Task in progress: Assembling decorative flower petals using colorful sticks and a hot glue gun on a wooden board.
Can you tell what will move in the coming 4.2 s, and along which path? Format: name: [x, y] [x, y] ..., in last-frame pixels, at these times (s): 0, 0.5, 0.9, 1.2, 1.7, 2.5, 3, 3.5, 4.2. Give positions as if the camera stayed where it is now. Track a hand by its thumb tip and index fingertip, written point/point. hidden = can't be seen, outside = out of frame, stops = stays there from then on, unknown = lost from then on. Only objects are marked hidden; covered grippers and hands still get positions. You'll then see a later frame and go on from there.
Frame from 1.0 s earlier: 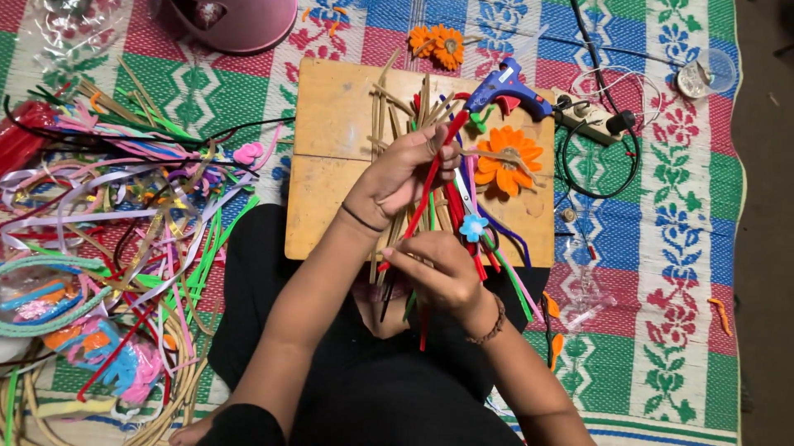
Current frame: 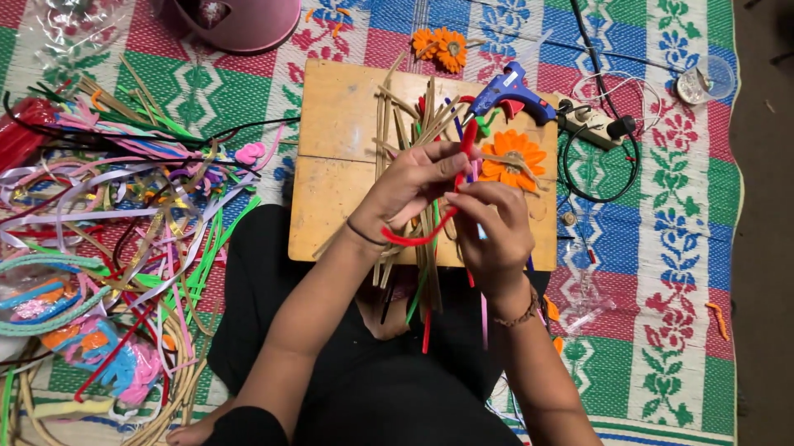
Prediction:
red pipe cleaner: [457, 188] [507, 165] [504, 166] [510, 162] [509, 160] [495, 149] [482, 158] [482, 159] [486, 148]
left hand: [462, 155]/[473, 151] [478, 171]/[474, 158] [482, 172]/[476, 155] [482, 172]/[478, 157] [484, 173]/[480, 156] [482, 174]/[479, 162] [481, 179]/[478, 166] [485, 178]/[485, 162] [471, 149]/[478, 154]
right hand: [452, 197]/[448, 194] [528, 159]/[515, 162] [533, 145]/[520, 148] [548, 130]/[537, 130] [538, 121]/[534, 104] [527, 130]/[501, 122] [525, 141]/[490, 142] [534, 151]/[492, 146] [495, 154]/[485, 119]

